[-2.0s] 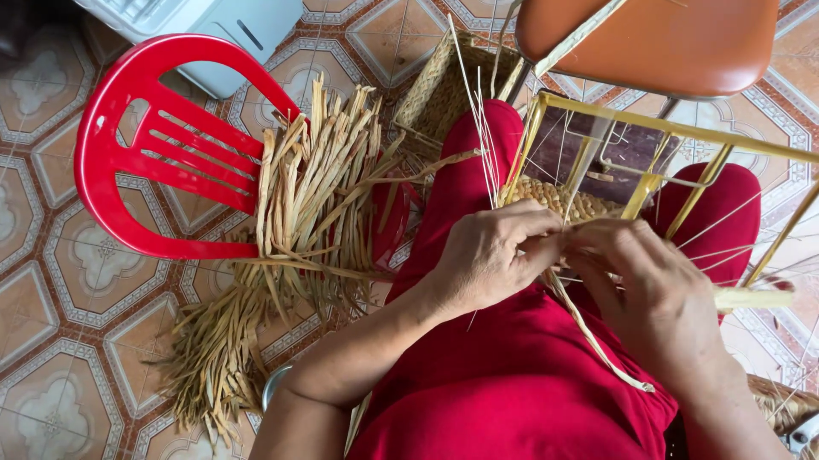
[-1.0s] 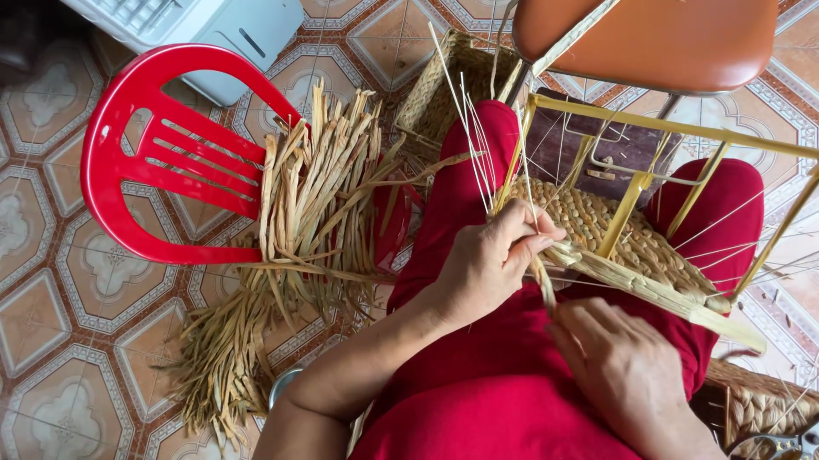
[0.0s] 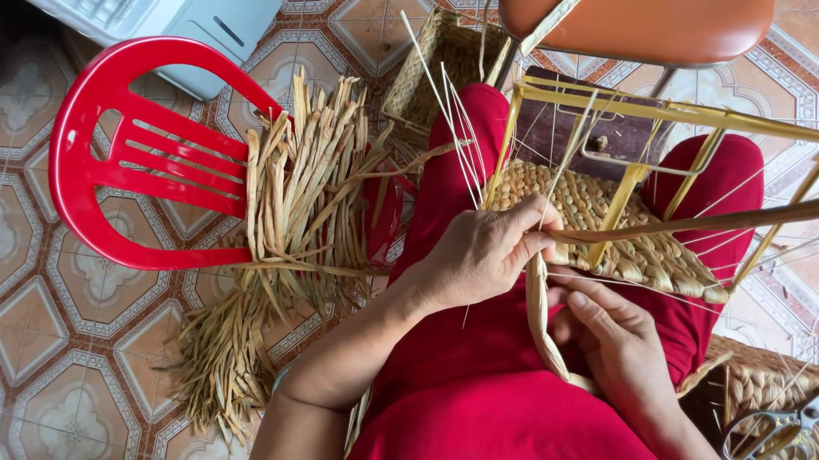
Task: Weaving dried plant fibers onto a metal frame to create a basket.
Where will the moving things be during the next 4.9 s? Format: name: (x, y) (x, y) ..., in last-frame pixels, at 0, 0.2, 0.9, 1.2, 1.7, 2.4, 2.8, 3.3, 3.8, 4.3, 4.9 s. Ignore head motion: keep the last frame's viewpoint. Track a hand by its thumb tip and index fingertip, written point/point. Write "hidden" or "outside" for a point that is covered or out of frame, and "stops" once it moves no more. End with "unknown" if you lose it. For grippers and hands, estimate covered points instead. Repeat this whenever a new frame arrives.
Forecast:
left hand: (553, 236)/(549, 224) (550, 233)/(546, 225) (551, 236)/(547, 226) (557, 243)/(551, 236) (576, 245)/(570, 246) (564, 240)/(551, 230) (560, 274)/(581, 255) (573, 244)/(569, 238) (582, 274)/(578, 255) (577, 251)/(561, 249) (574, 224)/(570, 226)
right hand: (578, 301)/(555, 280) (572, 313)/(553, 300) (572, 299)/(562, 295) (587, 331)/(585, 314) (627, 254)/(640, 246) (628, 292)/(616, 272) (625, 291)/(613, 269) (570, 326)/(577, 304) (649, 249)/(663, 224) (621, 232)/(609, 215) (641, 186)/(633, 173)

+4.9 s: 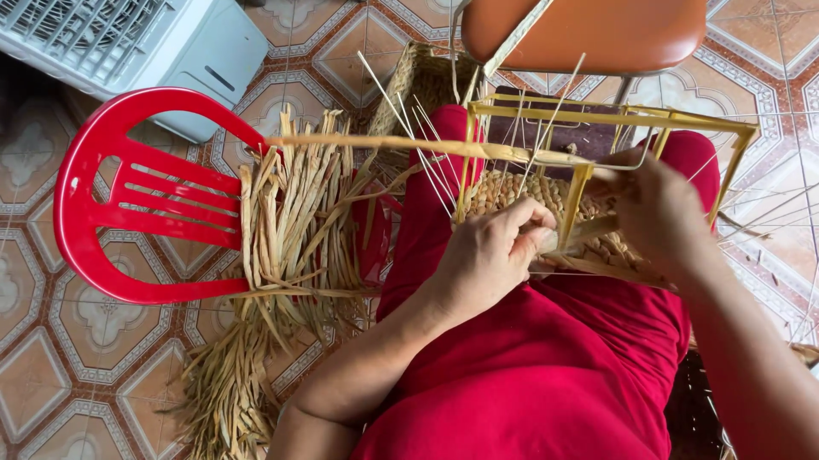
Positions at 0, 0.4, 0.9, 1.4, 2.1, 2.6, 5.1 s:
left hand: (546, 226)/(543, 228) (547, 224)/(537, 222) (547, 213)/(537, 212) (555, 276)/(550, 232) (572, 269)/(589, 248) (579, 248)/(574, 233) (278, 211)/(265, 213)
right hand: (607, 188)/(600, 177) (631, 215)/(620, 192) (747, 326)/(716, 320) (817, 309)/(802, 308) (733, 367)/(694, 337) (816, 299)/(804, 275) unknown

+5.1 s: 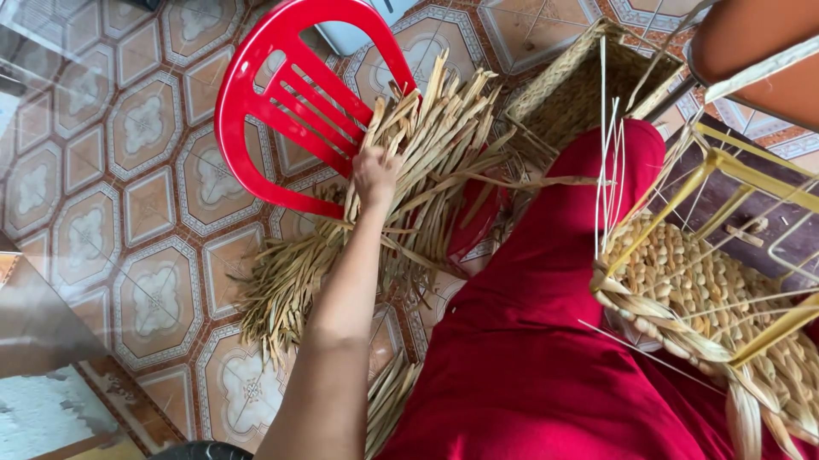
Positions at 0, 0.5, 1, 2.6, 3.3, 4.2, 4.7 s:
long dried fiber strand: (390, 134) (381, 117) (483, 131) outside outside outside outside
left hand: (398, 148)/(385, 146) (369, 122)/(371, 128) (428, 178)/(441, 181) (782, 422)/(793, 413) (765, 412)/(772, 404) (736, 436)/(744, 437) (771, 399)/(774, 388)

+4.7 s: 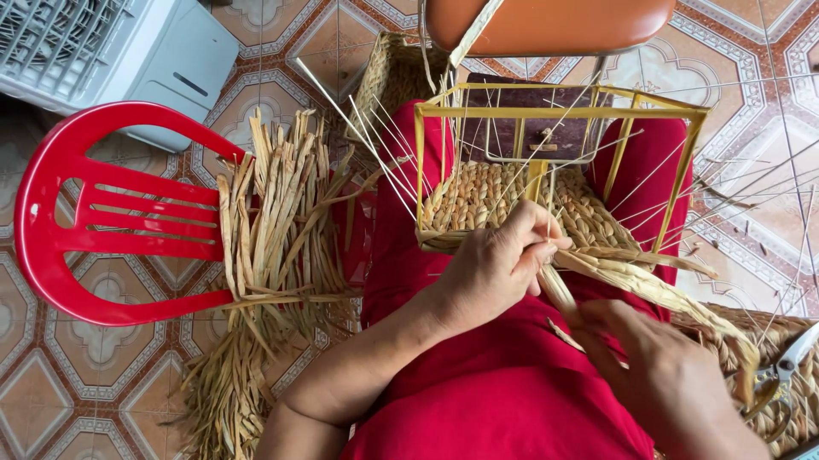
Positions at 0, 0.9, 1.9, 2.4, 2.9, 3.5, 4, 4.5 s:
long dried fiber strand: (659, 291) (599, 388) (592, 394) (622, 378) (620, 386) (627, 389) (641, 389) (656, 279)
left hand: (553, 245)/(551, 236) (574, 253)/(562, 236) (571, 266)/(562, 247) (583, 245)/(578, 247) (599, 239)/(594, 243) (599, 258)/(568, 255) (597, 248)/(590, 239) (606, 276)/(611, 243)
right hand: (578, 331)/(592, 315) (567, 320)/(560, 300) (596, 300)/(601, 287) (628, 266)/(629, 241) (664, 289)/(690, 282) (648, 278)/(680, 269) (653, 318)/(667, 289) (672, 283)/(660, 261)

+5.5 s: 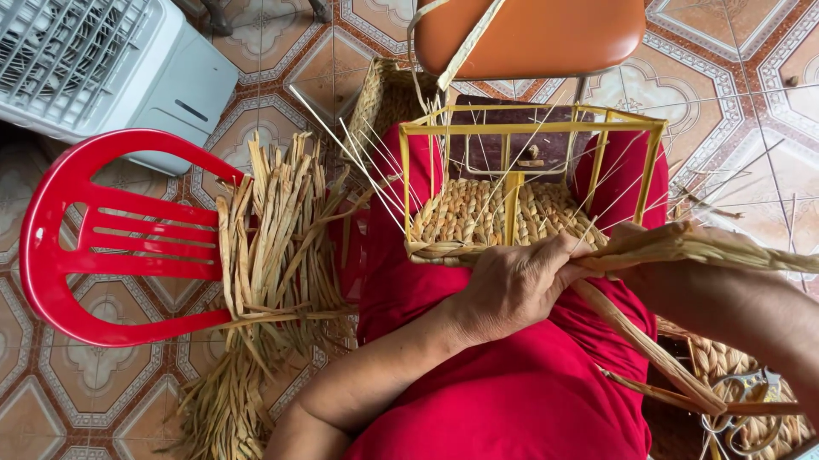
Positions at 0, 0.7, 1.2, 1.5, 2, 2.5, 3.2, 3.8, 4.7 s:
long dried fiber strand: (691, 247) (691, 334) (694, 272) (667, 270) (640, 267) (654, 271) (685, 300) (680, 313) (643, 299)
left hand: (577, 268)/(582, 245) (587, 277)/(584, 256) (601, 248)/(596, 250) (616, 256)/(611, 255) (611, 251)/(604, 244) (642, 280)/(624, 252) (627, 291)/(626, 250) (630, 284)/(619, 265) (616, 248)/(602, 256)
right hand: (637, 275)/(611, 247) (645, 266)/(645, 256) (706, 280)/(703, 277) (677, 212)/(671, 192) (642, 282)/(655, 269) (643, 281)/(658, 273) (687, 265)/(684, 248) (693, 284)/(681, 268) (647, 226)/(637, 194)

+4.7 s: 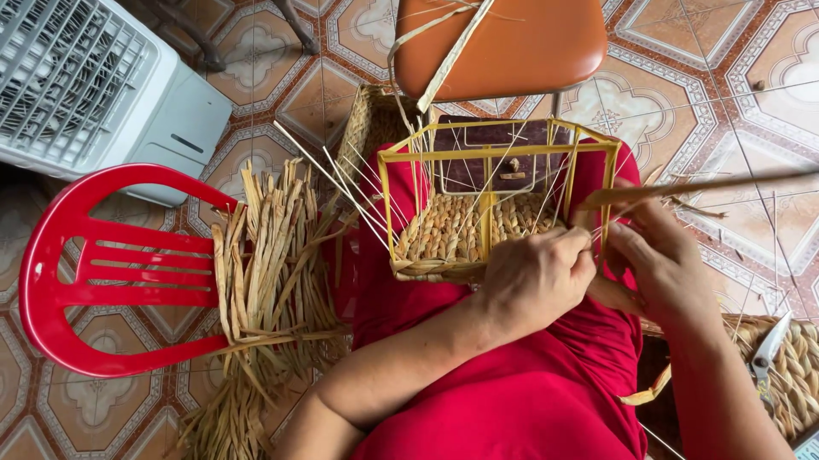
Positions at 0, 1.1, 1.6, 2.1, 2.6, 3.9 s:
yellow metal basket frame with partly woven fibers: (494, 199) (497, 199) (499, 203) (495, 203) (424, 124) (482, 165)
long dried fiber strand: (617, 296) (643, 297) (655, 279) (650, 229) (548, 90) (504, 218)
left hand: (588, 250)/(576, 259) (568, 274)/(593, 250) (595, 263)/(606, 236) (629, 232)/(618, 216) (464, 112)/(448, 116) (394, 219)/(394, 202)
right hand: (617, 227)/(606, 197) (787, 246)/(751, 237) (659, 304)/(655, 272) (660, 251)/(666, 232) (652, 206)/(645, 187) (638, 236)/(658, 186)

